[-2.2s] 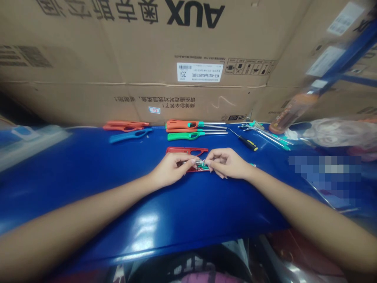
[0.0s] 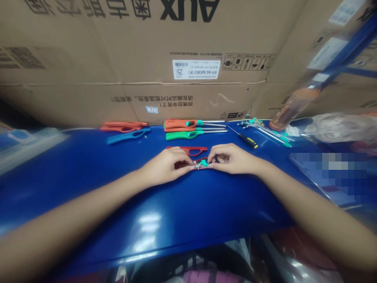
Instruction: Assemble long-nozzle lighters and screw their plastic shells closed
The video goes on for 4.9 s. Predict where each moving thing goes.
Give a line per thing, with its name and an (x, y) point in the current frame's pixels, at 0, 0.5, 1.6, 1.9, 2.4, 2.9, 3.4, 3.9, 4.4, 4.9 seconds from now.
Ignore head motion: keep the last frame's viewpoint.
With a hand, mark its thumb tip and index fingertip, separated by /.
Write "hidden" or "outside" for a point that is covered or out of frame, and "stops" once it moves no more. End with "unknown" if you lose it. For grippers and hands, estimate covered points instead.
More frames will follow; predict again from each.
left hand: (194, 169)/(195, 167) (189, 168)/(194, 167) (197, 173)/(204, 169) (197, 174)/(204, 169) (196, 174)/(204, 168) (195, 173)/(205, 169) (195, 174)/(204, 167) (193, 165)/(198, 165) (193, 167)/(199, 165) (190, 166)/(194, 163)
right hand: (209, 166)/(209, 165) (209, 166)/(210, 167) (212, 166)/(210, 168) (212, 169)/(211, 168) (212, 164)/(209, 168) (212, 165)/(211, 169) (211, 164)/(211, 167) (211, 162)/(210, 167) (213, 163)/(206, 162) (213, 184)/(195, 166)

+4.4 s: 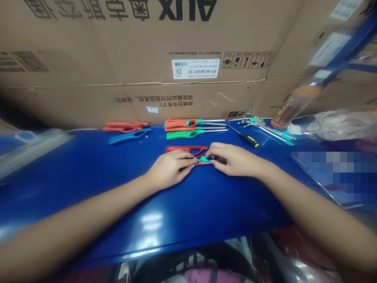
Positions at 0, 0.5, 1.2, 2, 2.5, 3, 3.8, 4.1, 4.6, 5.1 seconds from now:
red lighter shell cover: (186, 149) (186, 149) (186, 149) (188, 144) (196, 156) stops
left hand: (193, 166)/(199, 164) (190, 165)/(194, 162) (190, 165)/(193, 161) (176, 148)/(181, 144) (192, 154)/(194, 151) (188, 165)/(191, 159) (187, 166)/(190, 160) (188, 166)/(190, 160) (187, 166)/(187, 160) (189, 163)/(190, 159)
right hand: (213, 162)/(206, 161) (213, 182)/(195, 165) (211, 178)/(196, 162) (217, 154)/(206, 149) (206, 161)/(201, 147) (204, 162)/(201, 155) (204, 163)/(201, 155) (205, 164)/(201, 155) (207, 165)/(201, 158) (206, 161)/(204, 159)

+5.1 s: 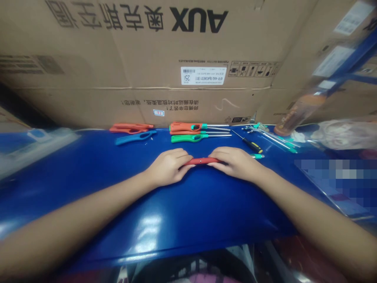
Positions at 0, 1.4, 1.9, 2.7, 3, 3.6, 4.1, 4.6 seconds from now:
red long-nozzle lighter body: (205, 162) (207, 163) (207, 158) (206, 160) (203, 157) (203, 163) (212, 156) (215, 162)
left hand: (194, 166)/(194, 162) (198, 170)/(205, 164) (196, 165)/(200, 160) (195, 166)/(200, 160) (196, 165)/(197, 160) (196, 171)/(197, 168) (197, 165)/(201, 151) (197, 170)/(199, 159)
right hand: (211, 165)/(209, 163) (211, 167)/(208, 162) (213, 161)/(212, 155) (216, 162)/(212, 158) (217, 159)/(214, 156) (219, 163)/(217, 165) (226, 154)/(228, 153) (240, 145)/(241, 138)

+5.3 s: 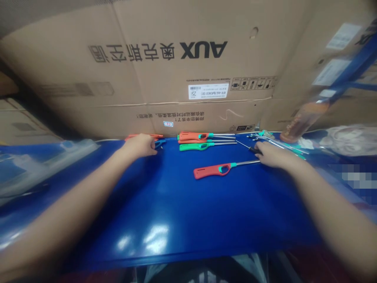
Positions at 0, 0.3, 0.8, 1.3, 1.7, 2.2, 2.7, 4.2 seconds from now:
black and yellow screwdriver: (252, 149) (251, 149) (245, 136) (222, 158) (221, 158) (221, 157) (221, 157) (217, 154)
tiny metal screw: hidden hidden hidden (194, 156) (194, 155) (195, 155) (194, 155) (197, 166)
left hand: (155, 154)/(153, 152) (157, 154)/(156, 153) (188, 153)/(185, 152) (196, 153)/(193, 154) (196, 153)/(193, 154) (196, 153)/(193, 155) (196, 153)/(193, 154) (194, 170)/(195, 166)
right hand: (256, 155)/(256, 153) (256, 155)/(256, 153) (248, 142)/(248, 139) (228, 163)/(228, 162) (227, 163)/(227, 161) (227, 163)/(228, 160) (227, 163)/(227, 160) (220, 145)/(222, 150)

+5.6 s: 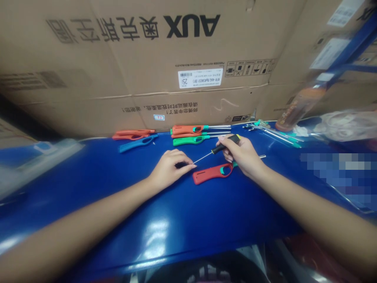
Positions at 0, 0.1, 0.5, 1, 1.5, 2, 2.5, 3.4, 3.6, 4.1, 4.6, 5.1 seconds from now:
red long-nozzle lighter body: (221, 171) (221, 171) (221, 171) (221, 171) (221, 171) (221, 171) (221, 171) (218, 171) (219, 172) (213, 175) (215, 174) (236, 164)
red lighter shell cover: (212, 173) (212, 173) (212, 173) (212, 173) (212, 173) (212, 173) (212, 173) (211, 172) (212, 174) (210, 176) (212, 175) (228, 165)
black and yellow screwdriver: (216, 149) (216, 149) (215, 151) (212, 155) (216, 147) (220, 144) (219, 144) (221, 146) (222, 148) (215, 158) (212, 153) (226, 137)
left hand: (196, 167)/(193, 166) (196, 167)/(193, 167) (197, 170)/(193, 170) (197, 168)/(193, 169) (199, 171)/(197, 163) (199, 172)/(199, 166) (198, 169)/(197, 169) (206, 181)/(206, 167) (202, 188)/(209, 169) (204, 188)/(209, 176) (203, 185)/(210, 174) (219, 175)/(220, 163)
right hand: (217, 136)/(219, 145) (217, 137)/(219, 142) (209, 155)/(217, 136) (209, 162)/(210, 139) (213, 157)/(225, 124) (217, 148)/(235, 123) (216, 149)/(235, 124) (213, 157)/(235, 128) (213, 158)/(236, 126) (209, 167)/(223, 139) (211, 164)/(213, 137) (219, 144)/(217, 119)

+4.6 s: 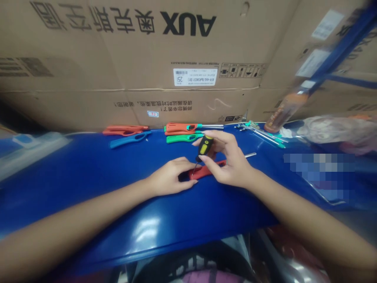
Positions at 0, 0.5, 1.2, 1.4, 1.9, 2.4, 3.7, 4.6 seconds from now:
red long-nozzle lighter body: (206, 171) (227, 162) (218, 164) (217, 164) (221, 163) stops
red lighter shell cover: (203, 171) (219, 163) (215, 164) (214, 165) (216, 164) stops
black and yellow screwdriver: (203, 150) (218, 136) (214, 140) (215, 140) (218, 140) (220, 145) (217, 142) (215, 141)
left hand: (195, 182)/(202, 171) (210, 172)/(212, 160) (209, 174)/(209, 165) (209, 174)/(210, 164) stops
right hand: (202, 161)/(205, 135) (211, 142)/(210, 119) (212, 145)/(212, 118) (212, 147)/(211, 123) (213, 142)/(213, 120) (217, 139)/(215, 126) (214, 143)/(209, 118) (223, 134)/(206, 124)

